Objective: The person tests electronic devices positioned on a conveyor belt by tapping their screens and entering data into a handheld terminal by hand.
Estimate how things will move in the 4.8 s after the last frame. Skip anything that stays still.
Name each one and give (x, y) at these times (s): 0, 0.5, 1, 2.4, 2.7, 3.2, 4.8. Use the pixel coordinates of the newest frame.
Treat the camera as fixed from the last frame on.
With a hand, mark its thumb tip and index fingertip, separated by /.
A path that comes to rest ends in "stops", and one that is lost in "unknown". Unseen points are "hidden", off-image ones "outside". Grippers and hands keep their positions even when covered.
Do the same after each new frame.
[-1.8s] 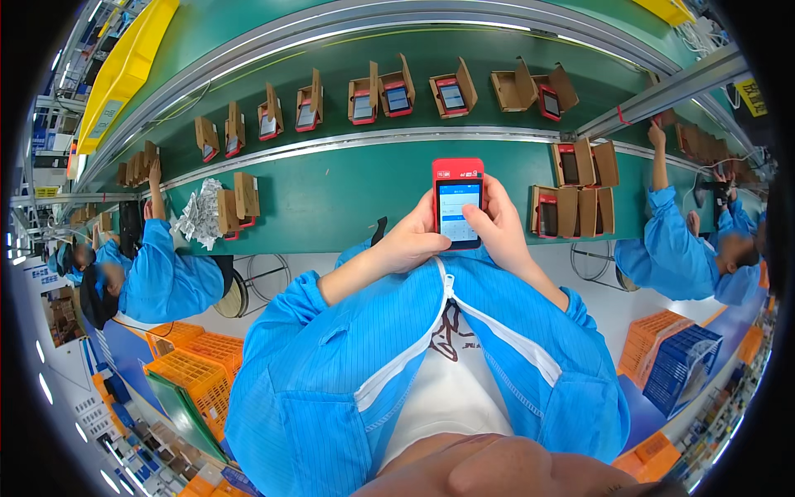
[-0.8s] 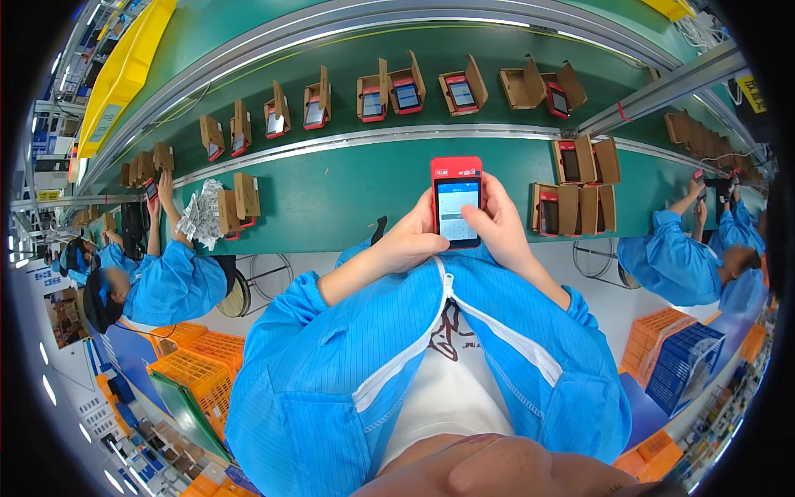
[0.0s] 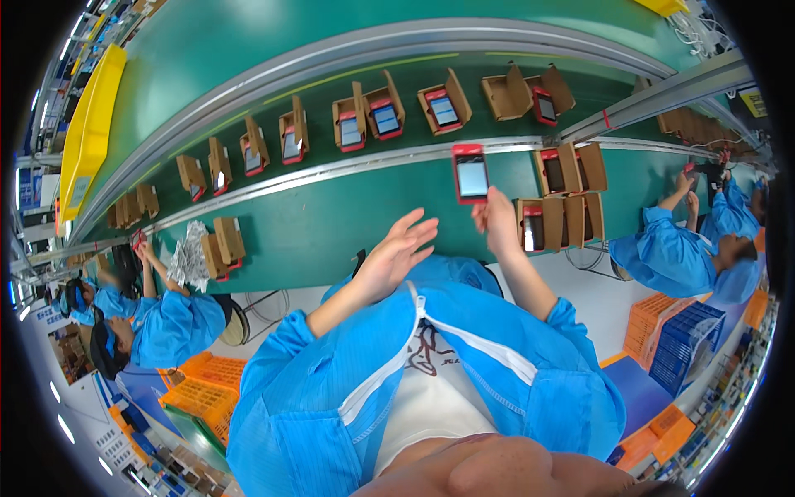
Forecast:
red handheld terminal: (470, 173) (508, 102) stops
open cardboard box with red terminal: (443, 108) (443, 108) (447, 105) (331, 213) (293, 224) stops
red handheld terminal: (385, 118) (385, 118) (385, 118) (385, 118) (393, 116) (379, 181) (345, 274)
left hand: (416, 236)/(428, 211) (402, 215)/(415, 202) (385, 222)/(398, 208) (379, 256)/(384, 247) (372, 245)/(378, 236) (356, 205)/(379, 195) (361, 294)/(367, 230)
right hand: (500, 185)/(486, 196) (484, 124)/(481, 136) (441, 115)/(464, 110) (374, 202)/(389, 192) (397, 131)/(426, 126) (397, 209)/(427, 194) (377, 257)/(378, 225)

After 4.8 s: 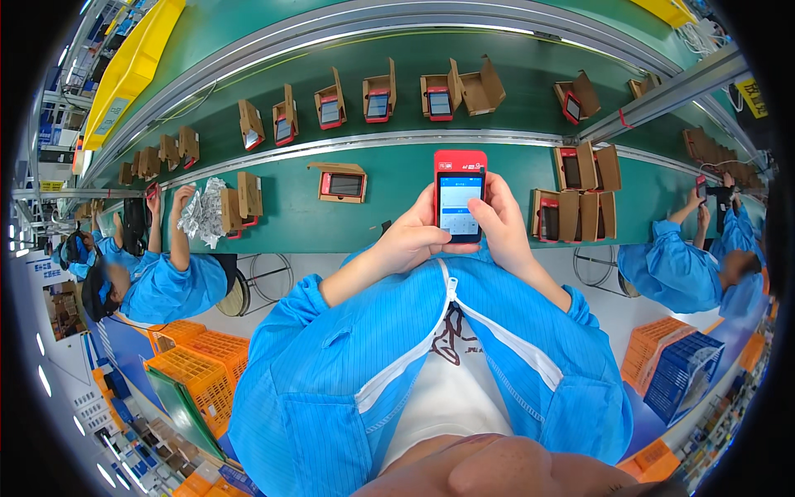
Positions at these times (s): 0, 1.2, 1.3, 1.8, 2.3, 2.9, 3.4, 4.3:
red handheld terminal: (460, 200) (447, 189) (442, 182) (505, 128) (522, 98) stops
red handheld terminal: (439, 103) (439, 103) (439, 103) (439, 103) (465, 96) (419, 149) (447, 202) (455, 264)
left hand: (453, 236)/(461, 176) (442, 226)/(447, 171) (439, 215)/(443, 167) (440, 184)/(452, 177) (427, 173)/(436, 173) (408, 159)/(429, 152) (449, 244)/(451, 182) (453, 290)/(449, 221)
right hand: (477, 198)/(474, 172) (490, 191)/(482, 184) (490, 201)/(477, 209) (526, 140)/(517, 153) (487, 114)/(473, 124) (466, 176)/(453, 184) (484, 211)/(476, 180) (472, 252)/(467, 222)

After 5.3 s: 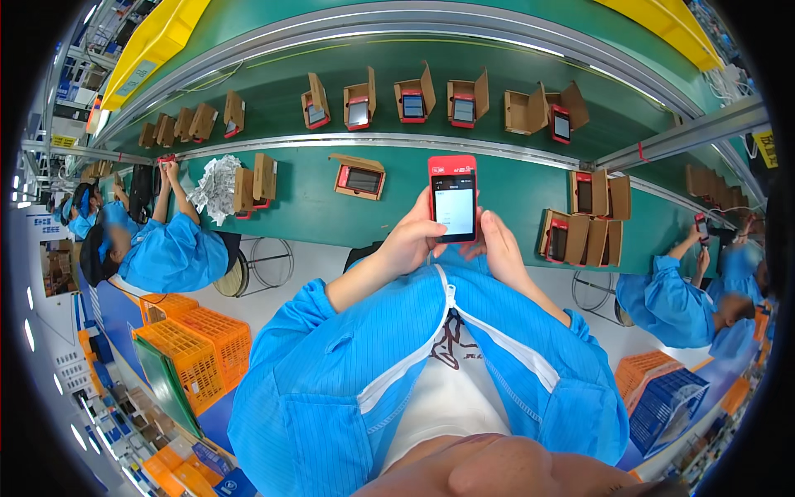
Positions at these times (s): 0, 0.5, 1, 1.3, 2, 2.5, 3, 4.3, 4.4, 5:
red handheld terminal: (453, 199) (515, 132) (541, 116) stops
red handheld terminal: (463, 109) (463, 109) (469, 98) (463, 105) (452, 198) (445, 218) (452, 205) (480, 134) (492, 118) (523, 111)
red handheld terminal: (412, 106) (412, 106) (412, 106) (412, 106) (412, 106) (412, 106) (412, 106) (412, 106) (412, 106) (453, 94)
left hand: (448, 226)/(454, 179) (438, 193)/(455, 190) (418, 175)/(429, 176) (414, 168)/(425, 167) (451, 238)/(459, 179) (443, 247)/(449, 188) (445, 240)/(452, 182) (421, 183)/(432, 178) (417, 182)/(429, 182) (406, 175)/(418, 177)
right hand: (492, 212)/(474, 212) (532, 148)/(522, 157) (492, 123)/(478, 129) (492, 134)/(481, 139) (488, 206)/(476, 180) (466, 212)/(461, 192) (469, 207)/(465, 185) (504, 153)/(493, 161) (513, 135)/(503, 141) (482, 119)/(475, 124)

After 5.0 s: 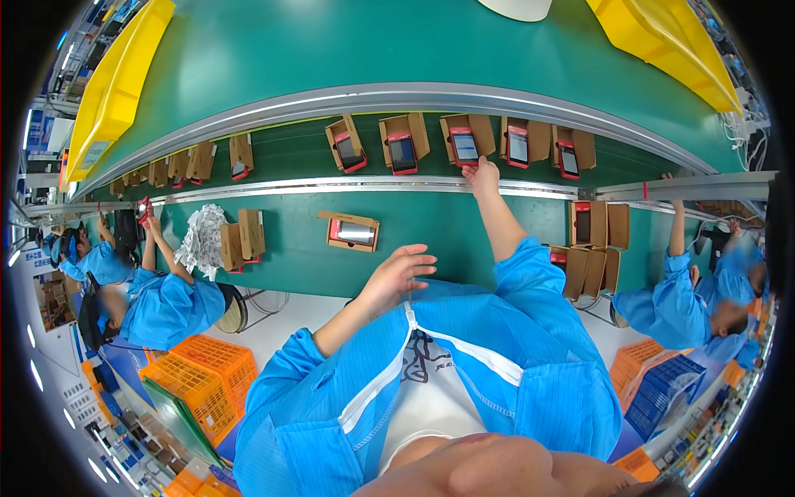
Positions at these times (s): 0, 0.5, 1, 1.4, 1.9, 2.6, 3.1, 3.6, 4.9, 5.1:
red handheld terminal: (465, 147) (467, 290) (505, 364) (503, 356) (500, 341) (500, 325) (477, 238) (525, 154) stops
red handheld terminal: (402, 153) (402, 153) (402, 153) (402, 153) (402, 153) (402, 153) (402, 153) (402, 153) (478, 292) (486, 298)
left hand: (421, 254)/(431, 248) (434, 263)/(461, 247) (481, 346)/(488, 284) (480, 347)/(487, 284) (478, 339)/(486, 279) (481, 339)/(486, 275) (452, 276)/(454, 250) (410, 262)/(420, 255) (464, 308)/(499, 292) (488, 352)/(497, 291)
right hand: (487, 154)/(478, 158) (493, 281)/(487, 278) (516, 320)/(506, 278) (506, 312)/(499, 288) (508, 306)/(499, 282) (511, 291)/(500, 280) (507, 242)/(491, 254) (491, 167)/(480, 177) (526, 319)/(522, 283) (519, 331)/(508, 286)

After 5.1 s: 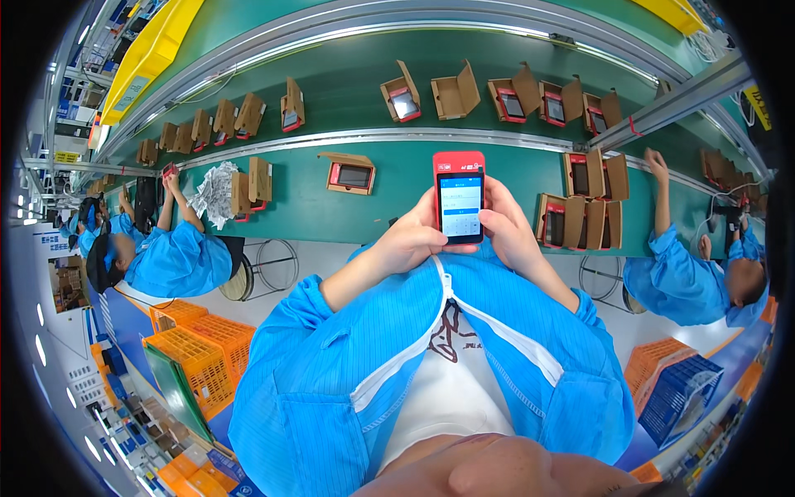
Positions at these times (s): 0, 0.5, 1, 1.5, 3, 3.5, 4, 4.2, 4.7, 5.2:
red handheld terminal: (460, 200) (459, 201) (460, 197) (459, 197) (502, 98) stops
red handheld terminal: (404, 104) (404, 104) (404, 104) (404, 104) (437, 106) (407, 125) (432, 197) (446, 200) stops
left hand: (452, 228)/(463, 176) (455, 239)/(458, 177) (454, 232)/(457, 174) (454, 234)/(458, 174) (392, 179)/(405, 178) (387, 168)/(403, 162) (417, 184)/(448, 169) (426, 186)/(452, 169) (443, 232)/(451, 173) (447, 234)/(448, 169)
right hand: (486, 211)/(475, 175) (473, 201)/(472, 175) (477, 194)/(472, 172) (472, 201)/(471, 174) (466, 113)/(459, 126) (456, 157)/(449, 163) (492, 190)/(475, 181) (483, 193)/(467, 171) (474, 200)/(462, 172) (463, 196)/(458, 175)

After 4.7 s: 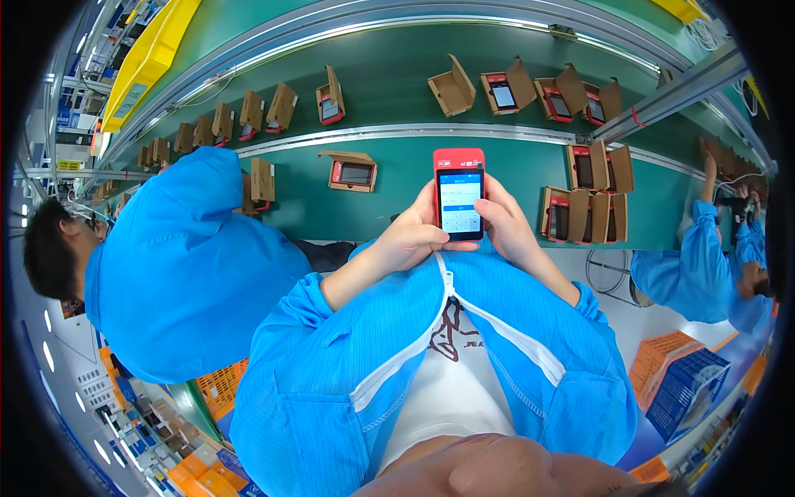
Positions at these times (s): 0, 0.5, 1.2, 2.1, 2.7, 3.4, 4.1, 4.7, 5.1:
red handheld terminal: (460, 198) (461, 195) (463, 198) (458, 195) (449, 185) (467, 102) (466, 94) stops
red handheld terminal: (329, 109) (329, 109) (329, 109) (329, 109) (329, 109) (329, 109) (339, 99) (183, 144) (176, 159)
left hand: (453, 231)/(460, 171) (457, 233)/(456, 167) (458, 234)/(460, 171) (454, 234)/(453, 171) (447, 227)/(448, 165) (398, 183)/(412, 172) (319, 188)/(335, 182) (258, 158)/(285, 148) (265, 170)/(292, 160)
right hand: (484, 197)/(470, 169) (472, 194)/(466, 173) (479, 194)/(468, 174) (473, 198)/(466, 175) (480, 180)/(466, 175) (495, 116)/(483, 124) (387, 112)/(379, 121) (303, 177)/(292, 192) (305, 156)/(303, 158)

